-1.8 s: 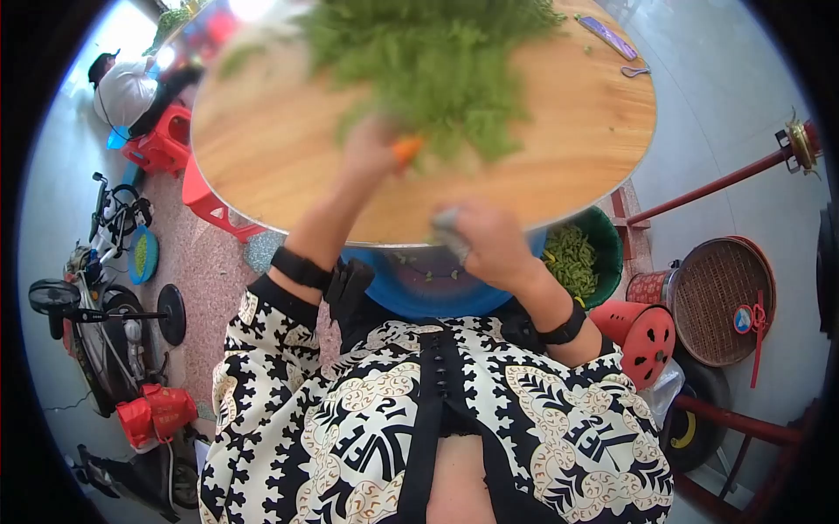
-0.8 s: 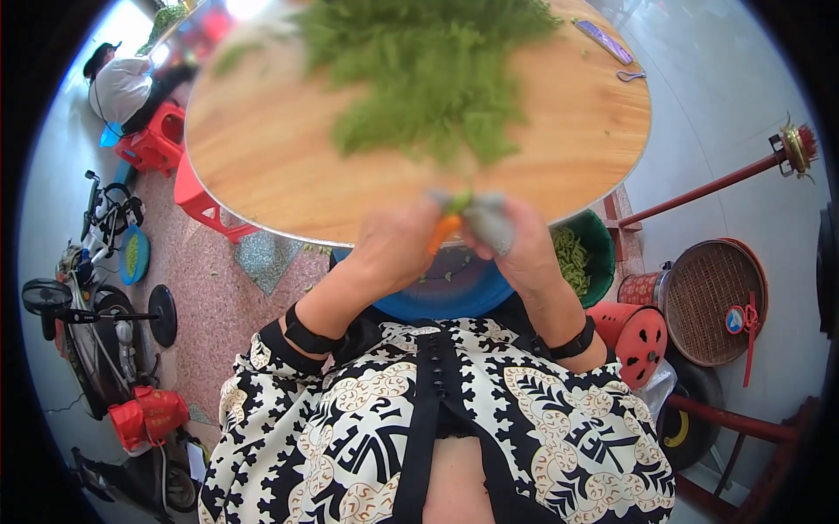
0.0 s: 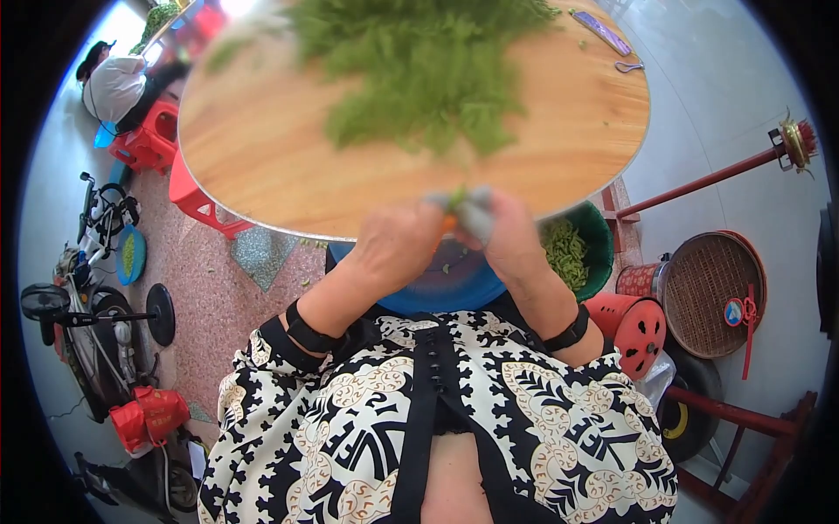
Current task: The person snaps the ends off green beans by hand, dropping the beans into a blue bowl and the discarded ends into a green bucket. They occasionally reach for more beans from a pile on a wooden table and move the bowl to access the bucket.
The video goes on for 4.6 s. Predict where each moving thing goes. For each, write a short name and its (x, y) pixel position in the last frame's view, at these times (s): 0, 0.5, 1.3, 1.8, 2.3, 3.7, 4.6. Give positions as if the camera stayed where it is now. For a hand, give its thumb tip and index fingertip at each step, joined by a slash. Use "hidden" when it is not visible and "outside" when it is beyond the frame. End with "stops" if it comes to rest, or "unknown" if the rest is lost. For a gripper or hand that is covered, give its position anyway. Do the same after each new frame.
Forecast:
green bean pods: (456, 199) (449, 206) (451, 198) (443, 188) (442, 181) (429, 161) (443, 176)
left hand: (446, 226)/(426, 224) (454, 213)/(450, 208) (444, 185)/(444, 196) (435, 181)/(439, 186) (437, 187)/(437, 184) (409, 162)/(418, 156) (420, 177)/(429, 165)
right hand: (458, 205)/(453, 203) (461, 211)/(456, 208) (460, 213)/(462, 210) (449, 204)/(447, 201) (461, 195)/(453, 185) (446, 163)/(442, 156) (456, 184)/(454, 176)

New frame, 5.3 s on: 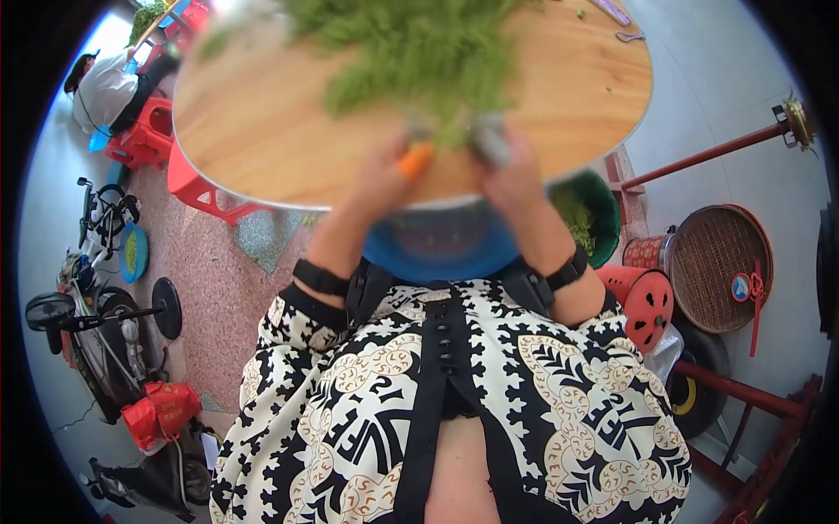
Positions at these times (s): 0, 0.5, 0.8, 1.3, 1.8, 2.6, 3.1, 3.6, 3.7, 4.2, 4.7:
green bean pods: (450, 136) (457, 159) (474, 181) hidden hidden hidden hidden hidden hidden hidden hidden
green bean pods: hidden hidden hidden hidden hidden (459, 144) (474, 159) (466, 163) (467, 157) (462, 145) (474, 155)
left hand: (429, 149)/(432, 141) (443, 156)/(451, 147) (431, 184)/(449, 169) (429, 206)/(436, 186) (404, 110)/(398, 97) (447, 163)/(438, 153) (457, 181)/(441, 178) (454, 178)/(459, 186) (461, 182)/(456, 180) (448, 143)/(452, 168) (467, 167)/(451, 165)
right hand: (480, 126)/(472, 119) (463, 166)/(460, 151) (484, 188)/(480, 167) (601, 237)/(601, 227) (491, 166)/(481, 149) (494, 160)/(482, 152) (490, 171)/(480, 167) (474, 167)/(469, 167) (477, 163)/(472, 163) (466, 157)/(462, 156) (480, 161)/(475, 161)

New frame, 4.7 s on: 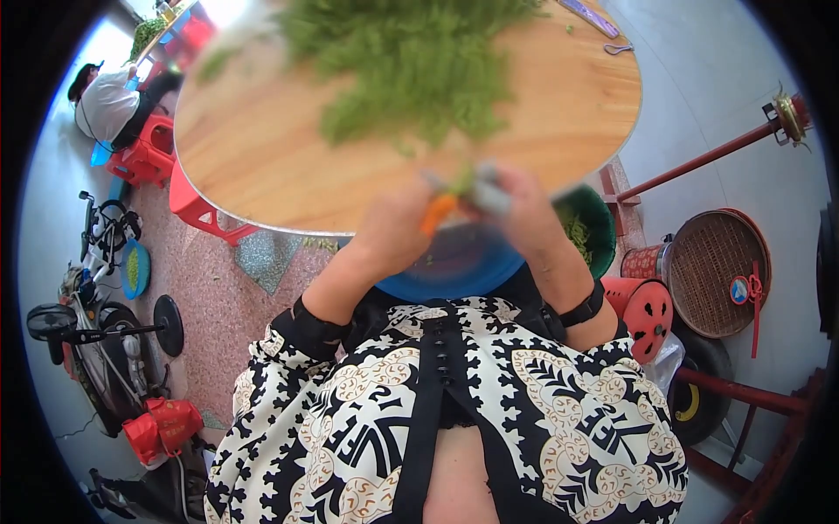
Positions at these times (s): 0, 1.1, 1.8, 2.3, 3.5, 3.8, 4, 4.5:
green bean pods: (461, 183) (437, 191) (443, 176) (440, 182) hidden hidden hidden hidden
green bean pods: hidden hidden hidden hidden hidden (446, 165) (450, 176) (457, 186)
left hand: (455, 196)/(440, 194) (429, 176)/(432, 178) (408, 169)/(416, 167) (439, 187)/(440, 179) (415, 150)/(413, 148) (430, 169)/(434, 164) (436, 176)/(442, 168) (439, 208)/(432, 205)
right hand: (468, 189)/(463, 189) (449, 202)/(452, 199) (448, 183)/(446, 182) (449, 194)/(449, 193) (491, 208)/(483, 194) (461, 180)/(453, 164) (461, 192)/(452, 185) (478, 198)/(473, 198)

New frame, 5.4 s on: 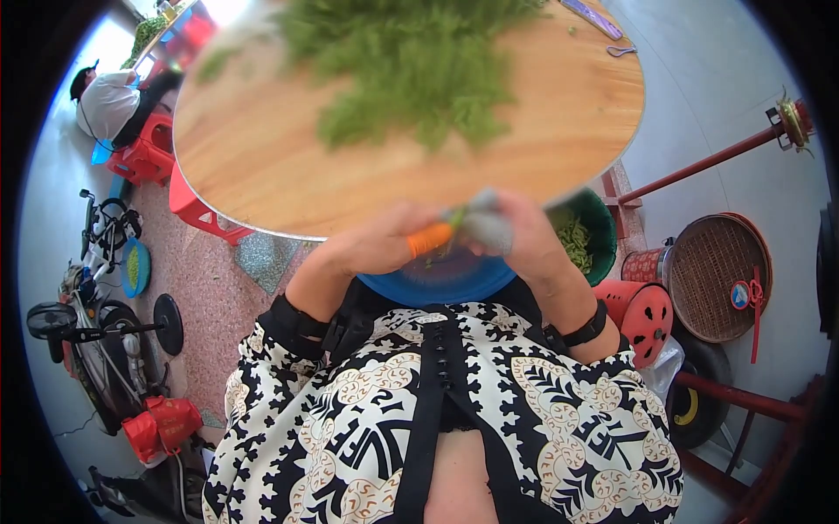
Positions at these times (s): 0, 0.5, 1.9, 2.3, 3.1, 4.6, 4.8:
green bean pods: (456, 220) (464, 211) (474, 190) (466, 199) (470, 198) hidden hidden
left hand: (455, 242)/(457, 239) (450, 209)/(458, 229) (471, 221)/(455, 205) (469, 230)/(454, 218) (464, 216)/(458, 212) (445, 293)/(446, 276) (392, 188)/(391, 175)
right hand: (468, 222)/(461, 219) (478, 220)/(472, 212) (474, 199)/(469, 195) (469, 212)/(465, 211) (475, 208)/(469, 204) (559, 253)/(564, 235) (586, 254)/(590, 243)

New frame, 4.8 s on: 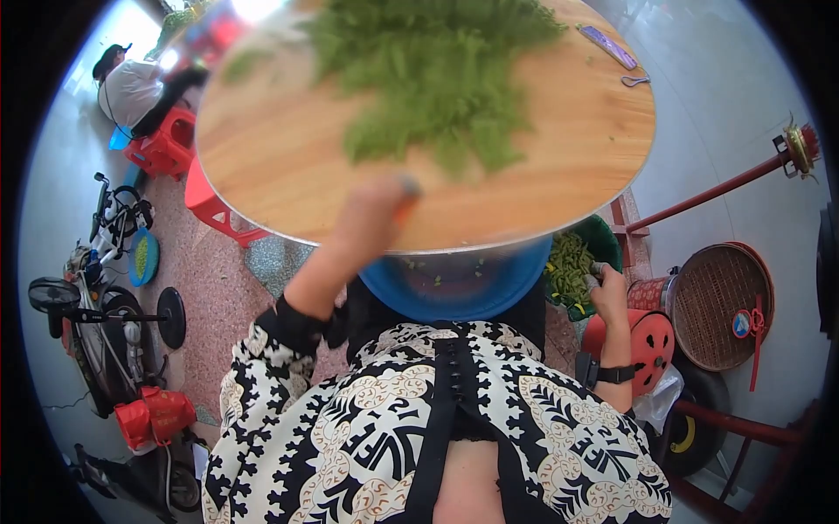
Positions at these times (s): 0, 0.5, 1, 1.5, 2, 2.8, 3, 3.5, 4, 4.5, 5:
green bean pods: hidden hidden hidden (421, 172) (452, 219) (466, 216) (468, 221) (465, 224) (477, 236) (471, 247) (481, 247)
left hand: (412, 205)/(412, 193) (394, 185)/(389, 181) (418, 168)/(401, 160) (423, 192)/(426, 192) (438, 234)/(441, 228) (450, 238)/(440, 223) (460, 243)/(452, 229) (445, 204)/(461, 236) (468, 246)/(466, 253) (458, 256)/(475, 251) (481, 260)/(487, 258)
right hand: (591, 279)/(595, 268) (593, 268)/(594, 258) (572, 254)/(571, 242) (499, 231)/(488, 212) (474, 226)/(466, 230) (472, 232)/(466, 230) (476, 233)/(468, 229) (477, 232)/(473, 231) (482, 248)/(478, 247) (482, 254)/(482, 258) (495, 264)/(498, 266)

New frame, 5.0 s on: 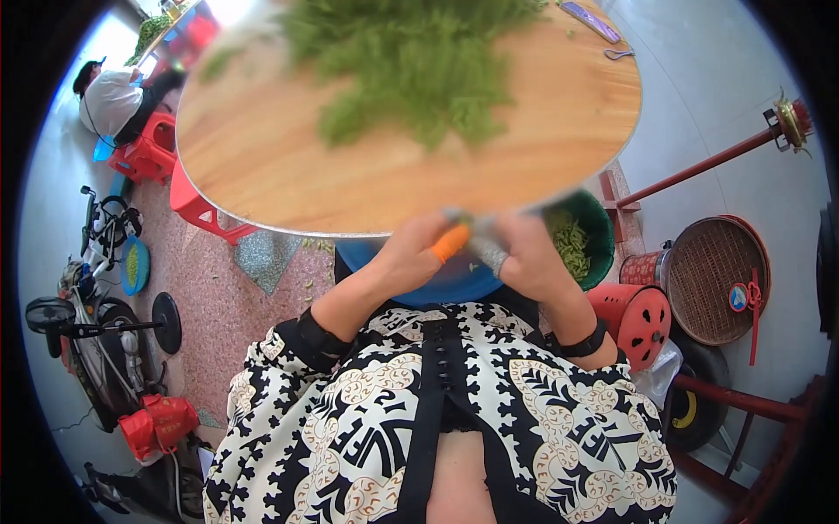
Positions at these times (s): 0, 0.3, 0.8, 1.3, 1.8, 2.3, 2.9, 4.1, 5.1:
green bean pods: (464, 221) (451, 209) (454, 214) (453, 226) (465, 223) (455, 230) (457, 234) hidden hidden
left hand: (465, 236)/(471, 233) (457, 221)/(458, 212) (453, 234)/(434, 225) (465, 250)/(450, 243) (452, 226)/(459, 236) (457, 247)/(449, 258) (433, 241)/(446, 233) (365, 148)/(362, 145) (420, 189)/(417, 184)
right hand: (480, 239)/(483, 240) (482, 226)/(471, 211) (469, 226)/(463, 222) (466, 230)/(460, 227) (476, 236)/(469, 226) (468, 241)/(463, 236) (482, 238)/(478, 231) (469, 212)/(459, 194) (453, 200)/(446, 195)

